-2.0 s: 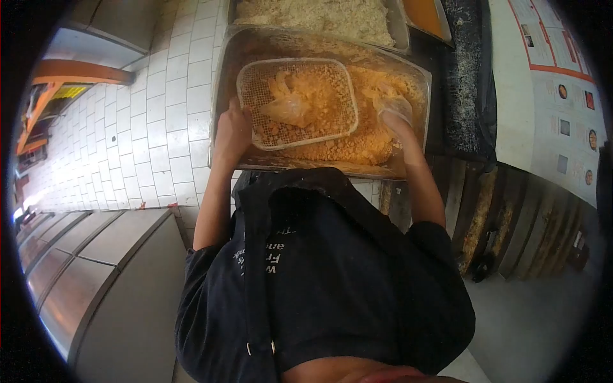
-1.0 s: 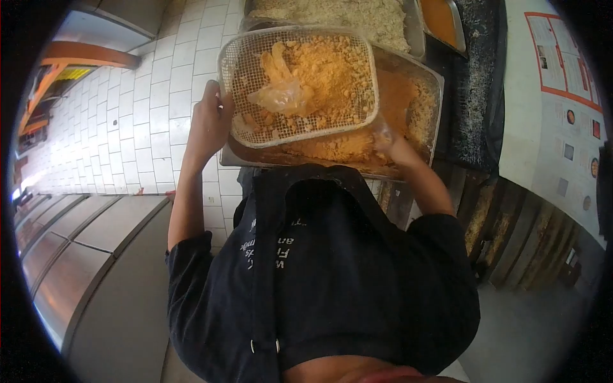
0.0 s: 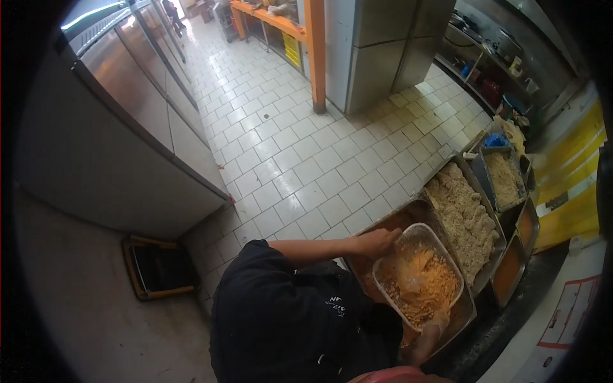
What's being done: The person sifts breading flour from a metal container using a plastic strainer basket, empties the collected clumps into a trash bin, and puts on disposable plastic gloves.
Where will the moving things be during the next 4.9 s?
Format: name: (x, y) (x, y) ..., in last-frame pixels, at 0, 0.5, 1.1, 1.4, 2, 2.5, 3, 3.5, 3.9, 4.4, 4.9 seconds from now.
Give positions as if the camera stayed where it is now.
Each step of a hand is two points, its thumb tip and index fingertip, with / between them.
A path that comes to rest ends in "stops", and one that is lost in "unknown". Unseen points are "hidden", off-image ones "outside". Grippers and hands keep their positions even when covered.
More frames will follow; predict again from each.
white plastic strainer basket: (419, 276) (424, 290) (425, 298) (420, 281) (431, 251) (444, 246) (442, 237) (451, 237) (445, 229) stops
left hand: (394, 248)/(394, 237) (403, 258)/(405, 250) (405, 260)/(408, 251) (406, 243)/(410, 235) (411, 217)/(408, 213) (412, 211)/(409, 210) (411, 203)/(409, 203) (425, 203)/(421, 198) (417, 194)/(414, 191) (410, 202)/(408, 203) (407, 203)/(404, 205)
right hand: (412, 281)/(414, 284) (432, 327)/(425, 327) (434, 327)/(430, 327) (423, 326)/(422, 326) (407, 261)/(411, 261) (411, 270)/(412, 268) (435, 287)/(428, 285) (511, 282)/(504, 270) (457, 292)/(454, 294) (435, 292)/(430, 289) (427, 282)/(423, 279)

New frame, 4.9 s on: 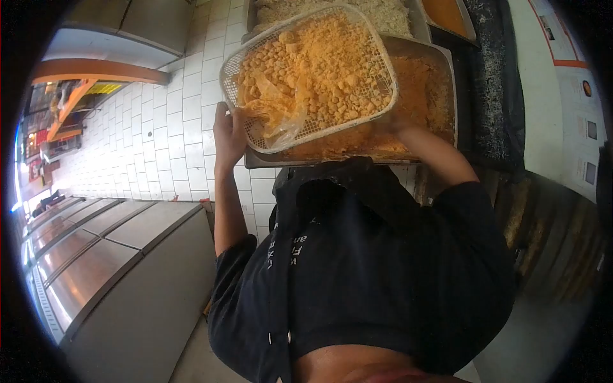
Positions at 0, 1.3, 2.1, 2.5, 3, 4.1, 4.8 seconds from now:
white plastic strainer basket: (308, 78) (323, 79) (370, 94) (321, 76) (285, 49) (286, 58) (287, 49)
left hand: (239, 108)/(241, 110) (268, 87)/(258, 80) (299, 90)/(293, 83) (241, 73)/(237, 60) (204, 71)/(206, 59) (211, 75)/(209, 66) (224, 56)/(221, 47)
right hand: (372, 112)/(367, 110) (406, 99)/(408, 96) (416, 121)/(416, 125) (422, 97)/(420, 98) (350, 82)/(344, 79) (414, 96)/(401, 102) (374, 45)/(377, 44)

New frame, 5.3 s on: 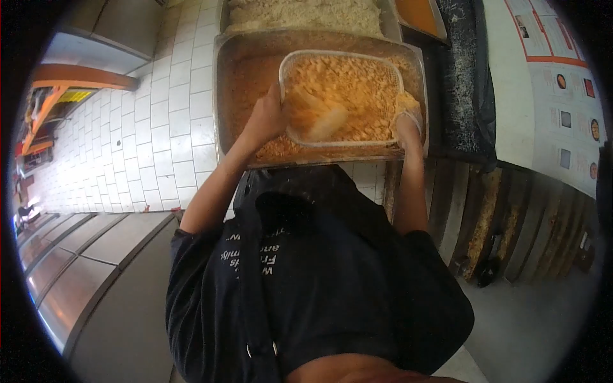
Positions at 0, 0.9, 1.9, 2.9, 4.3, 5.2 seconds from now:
white plastic strainer basket: (342, 98) (314, 84) (222, 84) (238, 97) (320, 115) (267, 105)
left hand: (278, 101)/(269, 83) (249, 86)/(243, 67) (168, 134)/(159, 117) (166, 122)/(167, 105) (264, 124)/(264, 113) (199, 133)/(201, 115)
right hand: (385, 112)/(381, 114) (397, 104)/(396, 104) (266, 116)/(264, 110) (415, 86)/(393, 84) (384, 120)/(384, 120) (387, 136)/(381, 130)

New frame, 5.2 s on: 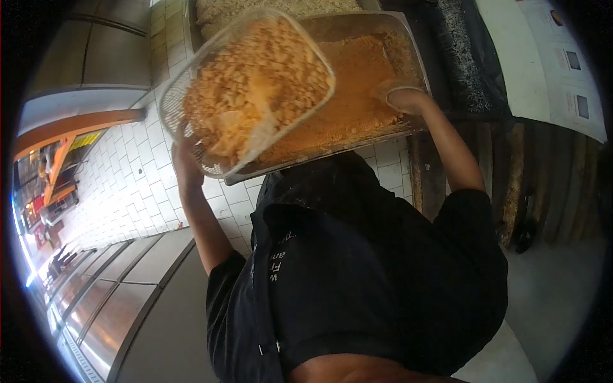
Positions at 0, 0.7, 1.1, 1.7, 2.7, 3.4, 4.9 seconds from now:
white plastic strainer basket: (249, 93) (220, 88) (214, 89) (228, 85) (314, 76) (345, 73) (187, 44)
left hand: (188, 135)/(190, 119) (177, 143)/(180, 124) (174, 146)/(177, 127) (161, 138)/(171, 118) (227, 103)/(222, 99) (252, 94)/(250, 86) (131, 100)/(143, 85)
right hand: (388, 97)/(381, 93) (290, 101)/(288, 105) (295, 84)/(288, 92) outside/(315, 4) (402, 66)/(395, 62) (429, 65)/(417, 61) (256, 150)/(253, 148)

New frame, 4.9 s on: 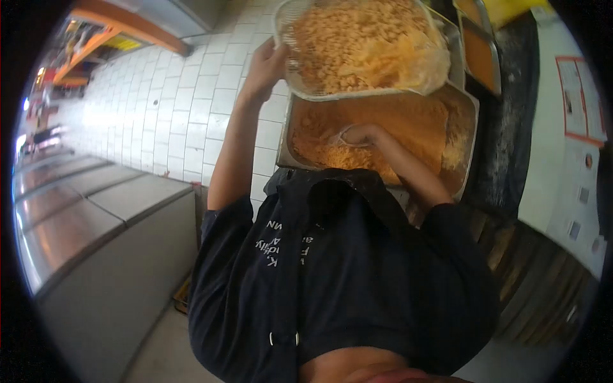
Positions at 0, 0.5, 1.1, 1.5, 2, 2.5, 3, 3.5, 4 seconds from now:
white plastic strainer basket: (359, 46) (355, 47) (391, 100) (398, 97) (406, 105) (400, 103) (387, 69) (376, 42) (377, 44)
left hand: (287, 45)/(294, 39) (294, 46)/(297, 42) (344, 90)/(346, 77) (349, 95)/(341, 83) (364, 88)/(357, 85) (358, 90)/(350, 82) (325, 44)/(325, 42) (308, 36)/(310, 32) (314, 37)/(321, 34)
right hand: (330, 146)/(322, 142) (451, 129)/(443, 117) (453, 114)/(455, 101) (450, 126)/(445, 123) (458, 132)/(452, 129) (442, 129)/(437, 128) (443, 117)/(436, 113) (308, 130)/(308, 129) (326, 137)/(319, 138)

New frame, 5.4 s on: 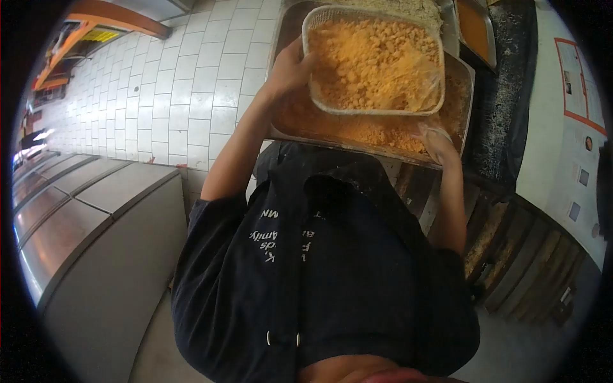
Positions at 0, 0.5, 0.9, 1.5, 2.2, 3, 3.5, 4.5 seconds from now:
white plastic strainer basket: (374, 60) (377, 51) (373, 49) (372, 50) (370, 52) (370, 59) (362, 56) (359, 58)
left hand: (314, 52)/(315, 40) (312, 46)/(317, 35) (312, 43)/(318, 32) (310, 49)/(317, 37) (315, 50)/(318, 39) (310, 59)/(314, 44) (306, 67)/(307, 50) (305, 67)/(307, 51)
right hand: (425, 123)/(422, 118) (337, 102)/(339, 95) (291, 103)/(294, 98) (404, 100)/(381, 105) (471, 98)/(455, 79) (380, 123)/(379, 127) (341, 117)/(342, 114) (308, 134)/(307, 128)

